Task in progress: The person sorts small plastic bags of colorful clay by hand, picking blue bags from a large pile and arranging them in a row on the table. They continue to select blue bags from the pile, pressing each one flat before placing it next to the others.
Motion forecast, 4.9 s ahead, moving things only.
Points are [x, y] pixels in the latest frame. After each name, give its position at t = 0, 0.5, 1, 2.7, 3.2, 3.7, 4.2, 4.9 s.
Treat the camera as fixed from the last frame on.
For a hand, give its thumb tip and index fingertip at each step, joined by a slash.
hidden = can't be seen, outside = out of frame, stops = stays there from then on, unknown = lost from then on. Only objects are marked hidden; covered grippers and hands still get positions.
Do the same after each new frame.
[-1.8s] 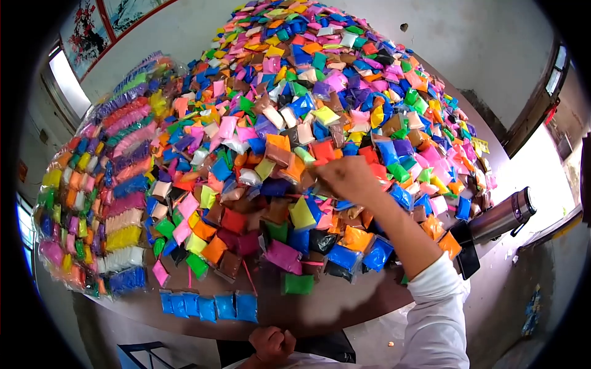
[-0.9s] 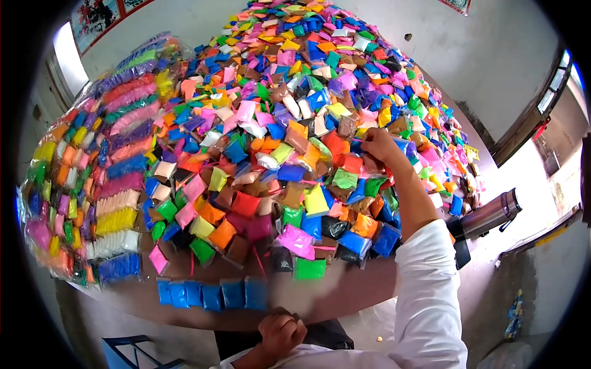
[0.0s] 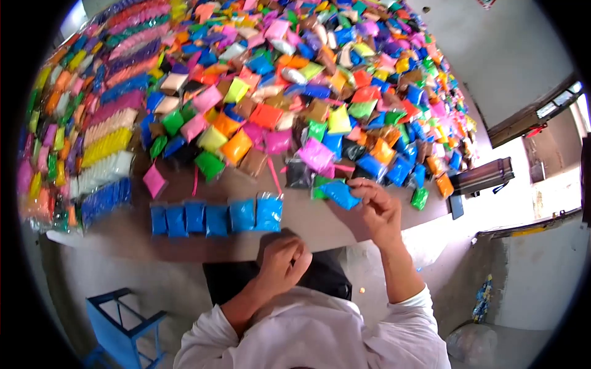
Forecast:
light blue clay bag: [340, 194] [314, 245] [315, 246] [299, 214] stops
left hand: [309, 254]/[301, 256] [319, 257]/[316, 247] [315, 258]/[310, 253] [312, 260]/[305, 257] [309, 262]/[298, 262] [308, 262]/[298, 262] [309, 257]/[302, 258] [312, 260]/[307, 260]
right hand: [358, 199]/[352, 189] [321, 241]/[319, 234] [313, 246]/[312, 244] [197, 278]/[184, 246] [198, 267]/[191, 233] [201, 268]/[195, 233] [250, 258]/[256, 228] [345, 157]/[350, 147]

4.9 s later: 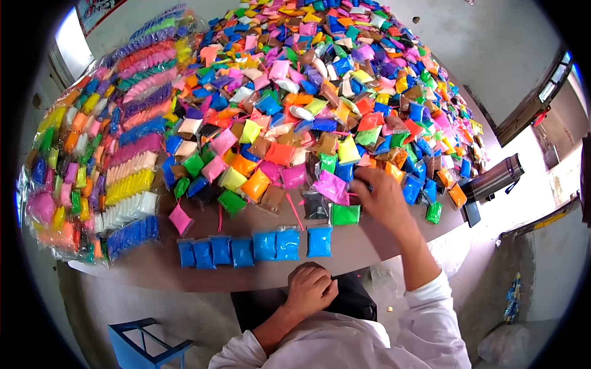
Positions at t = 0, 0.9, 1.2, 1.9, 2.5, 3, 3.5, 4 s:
light blue clay bag: hidden [365, 80] [369, 76] [326, 277] [361, 246] [344, 238] stops
left hand: [335, 283]/[329, 283] [335, 282]/[329, 281] [333, 282]/[328, 281] [335, 288]/[338, 271] [336, 281]/[329, 282] stops
right hand: [355, 186]/[360, 175] [364, 85]/[370, 78] [377, 71]/[376, 74] [330, 275]/[328, 266] [359, 250]/[357, 249] [351, 236]/[359, 221] [338, 246]/[339, 234] [341, 248]/[341, 238]

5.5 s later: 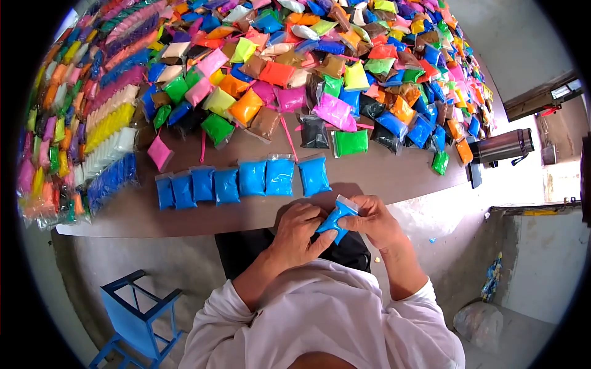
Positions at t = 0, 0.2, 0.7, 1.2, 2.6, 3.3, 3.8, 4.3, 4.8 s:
light blue clay bag: [337, 220] [333, 219] [335, 216] [335, 218] [341, 175] [340, 168] [336, 176] stops
left hand: [337, 233]/[326, 226] [336, 233]/[326, 225] [334, 230]/[325, 223] [335, 230]/[325, 222] [332, 230]/[321, 231] [331, 230]/[325, 228] [331, 229]/[324, 229] [333, 226]/[325, 229] [333, 215]/[324, 223]
right hand: [341, 225]/[337, 214] [340, 219]/[338, 213] [340, 212]/[337, 210] [340, 211]/[336, 209] [343, 176]/[350, 157] [314, 192]/[318, 179] [338, 184]/[345, 175] [415, 98]/[432, 86] [392, 64]/[403, 57]

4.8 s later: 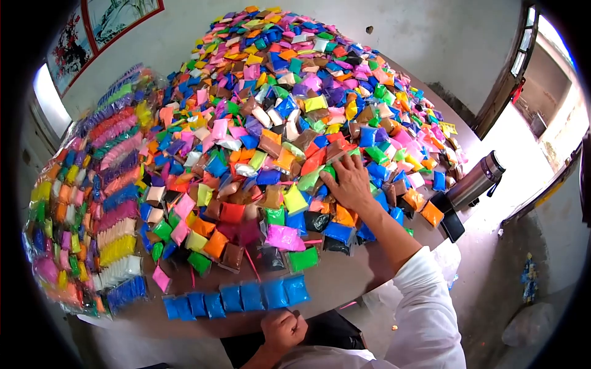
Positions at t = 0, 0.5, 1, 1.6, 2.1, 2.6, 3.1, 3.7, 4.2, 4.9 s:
light blue clay bag: hidden hidden hidden hidden hidden hidden hidden [408, 103] [389, 185] [302, 318]
left hand: [300, 318]/[292, 326] [299, 311]/[294, 323] [302, 310]/[297, 323] [302, 307]/[296, 322] [308, 309]/[302, 325] [307, 306]/[300, 323] [302, 306]/[297, 320] [302, 306]/[297, 320] [302, 314]/[295, 323] [300, 327]/[297, 321]
right hand: [322, 176]/[333, 160] [387, 109]/[403, 109] [325, 108]/[342, 101] [404, 129]/[414, 123] [371, 121]/[381, 117] [376, 132]/[383, 126] [410, 116]/[406, 115] [412, 106]/[413, 109] [395, 191]/[393, 183] [303, 320]/[303, 318]

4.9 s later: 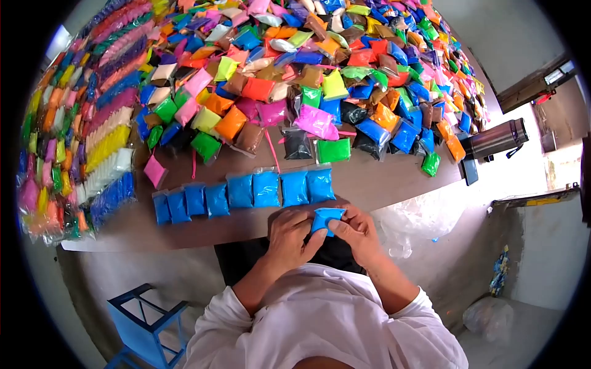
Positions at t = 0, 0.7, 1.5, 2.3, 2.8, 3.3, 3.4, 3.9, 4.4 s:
light blue clay bag: [327, 220] [330, 221] [327, 217] [361, 184] [345, 181] stops
right hand: [331, 223]/[330, 221] [325, 216]/[320, 211] [325, 215]/[320, 210] [358, 187]/[357, 183] [351, 185]/[364, 170] [348, 190]/[353, 186] [350, 190]/[354, 185] [380, 134]/[404, 109] [415, 160]/[444, 145]

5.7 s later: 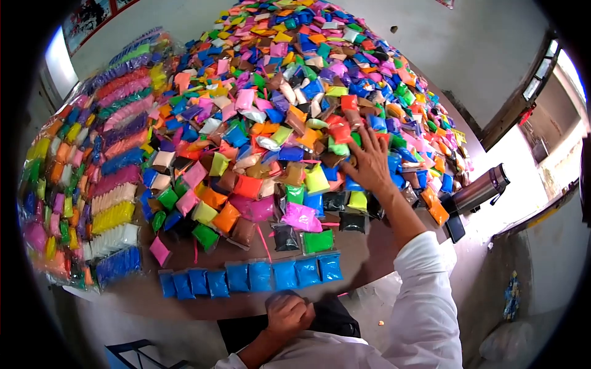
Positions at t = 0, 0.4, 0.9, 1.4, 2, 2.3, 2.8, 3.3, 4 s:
right hand: [344, 162]/[349, 136] [365, 113]/[370, 104] [293, 179]/[286, 152] [356, 123]/[358, 98] [349, 134]/[341, 120] [352, 118]/[348, 111] [333, 127]/[326, 118] [327, 99]/[325, 93] [361, 137]/[356, 129]

